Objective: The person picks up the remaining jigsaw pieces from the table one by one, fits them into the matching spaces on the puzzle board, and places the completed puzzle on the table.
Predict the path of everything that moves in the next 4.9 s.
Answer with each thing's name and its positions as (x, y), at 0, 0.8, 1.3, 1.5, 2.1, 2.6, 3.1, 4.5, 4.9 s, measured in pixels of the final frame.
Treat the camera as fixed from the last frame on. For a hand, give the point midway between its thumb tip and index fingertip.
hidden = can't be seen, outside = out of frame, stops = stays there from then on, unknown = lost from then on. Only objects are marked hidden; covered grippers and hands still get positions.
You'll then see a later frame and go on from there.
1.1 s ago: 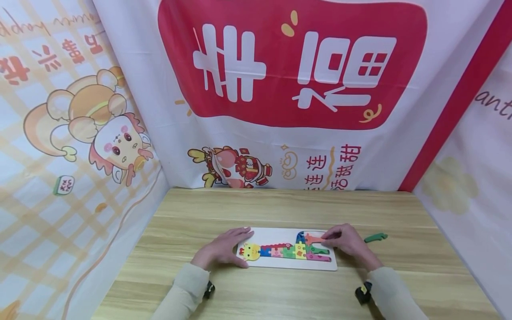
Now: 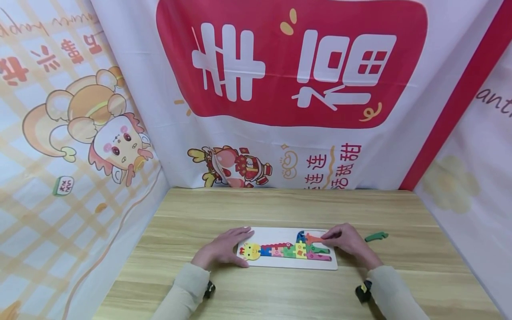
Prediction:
dark green leg-shaped jigsaw piece: (377, 236) (376, 236) (376, 236) (375, 237) (368, 239) (360, 238) (353, 233) (362, 226) (362, 224)
right hand: (318, 239) (350, 227) (377, 233) (376, 235) (370, 239) (364, 239) (357, 235) (351, 216) (349, 219)

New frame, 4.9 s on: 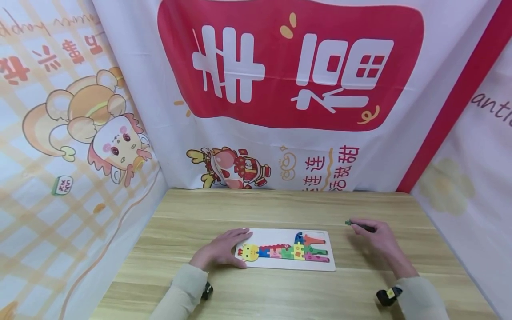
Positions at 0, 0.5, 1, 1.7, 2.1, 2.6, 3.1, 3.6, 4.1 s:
dark green leg-shaped jigsaw piece: (359, 226) (353, 220) (353, 221) (330, 227) (314, 229) (313, 231) stops
right hand: (347, 220) (347, 217) (348, 219) (326, 225) (311, 226) (307, 229) (308, 231) stops

